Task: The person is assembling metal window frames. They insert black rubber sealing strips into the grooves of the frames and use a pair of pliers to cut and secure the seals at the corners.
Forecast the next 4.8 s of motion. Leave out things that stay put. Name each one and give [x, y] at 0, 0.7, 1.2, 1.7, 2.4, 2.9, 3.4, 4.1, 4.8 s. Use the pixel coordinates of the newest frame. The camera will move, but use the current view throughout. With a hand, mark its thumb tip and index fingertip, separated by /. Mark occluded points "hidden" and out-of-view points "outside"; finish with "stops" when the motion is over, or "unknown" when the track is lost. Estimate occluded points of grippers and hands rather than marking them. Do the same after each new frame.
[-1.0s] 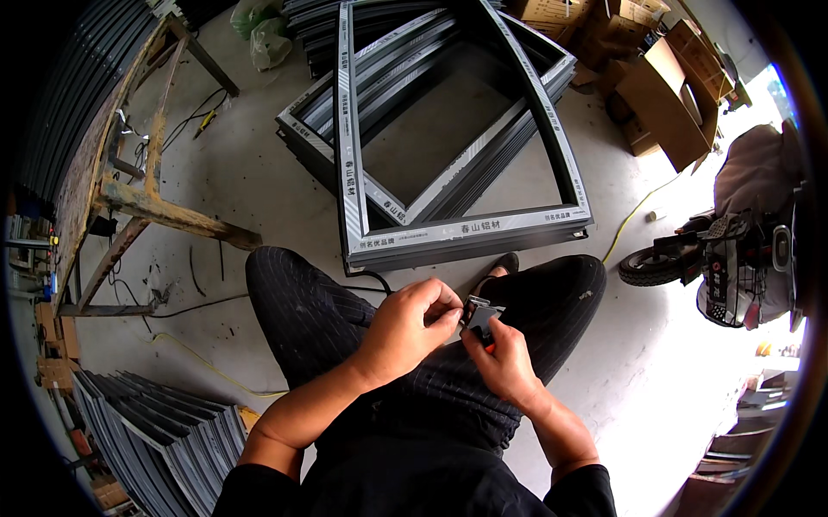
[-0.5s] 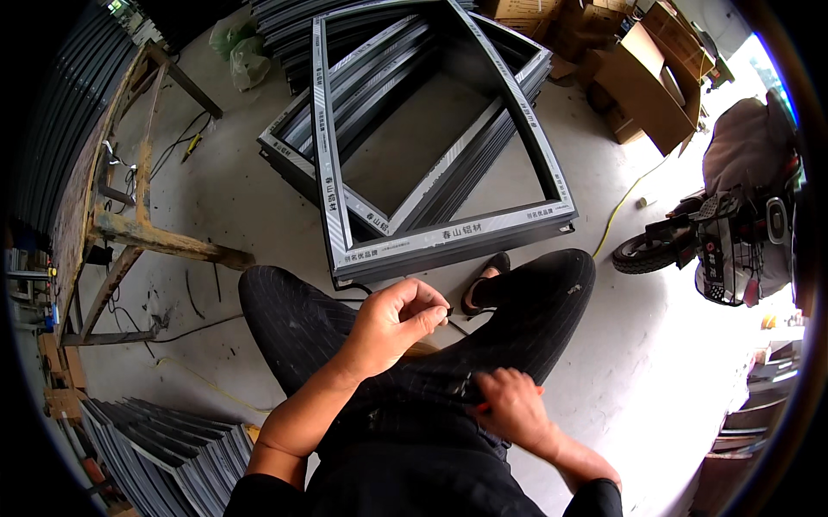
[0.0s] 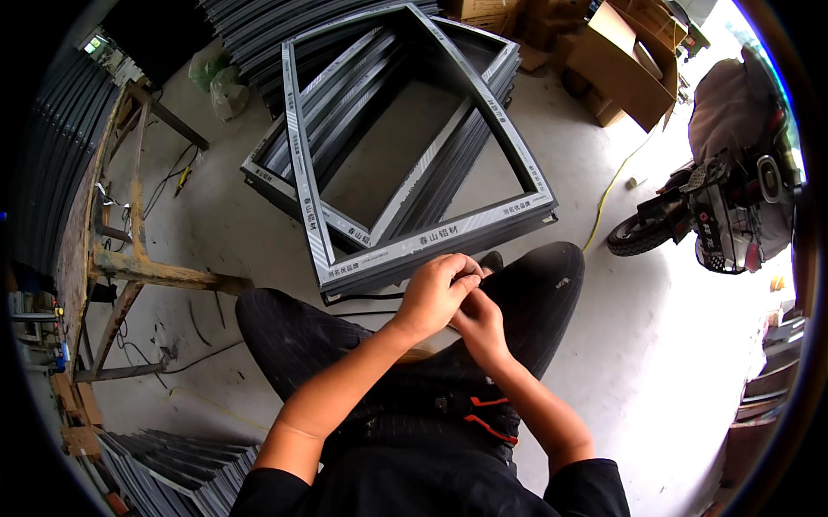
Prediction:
black rubber sealing strip: [382, 296] [410, 305] [408, 307] [441, 275] [455, 271] [461, 273] [471, 276] [418, 296] [425, 307]
left hand: [476, 277]/[476, 275] [368, 316]/[370, 315] [374, 309]/[380, 311] [436, 290]/[433, 274] [445, 276]/[449, 261] [452, 271]/[456, 258] [461, 270]/[461, 262] [470, 266]/[469, 262] [404, 292]/[410, 277]
right hand: [449, 308]/[452, 298] [467, 259]/[473, 263] [479, 255]/[476, 266] [466, 256]/[461, 267] [468, 255]/[471, 257] [469, 254]/[469, 258] [501, 251]/[495, 251] [477, 254]/[476, 256] [467, 256]/[469, 260]

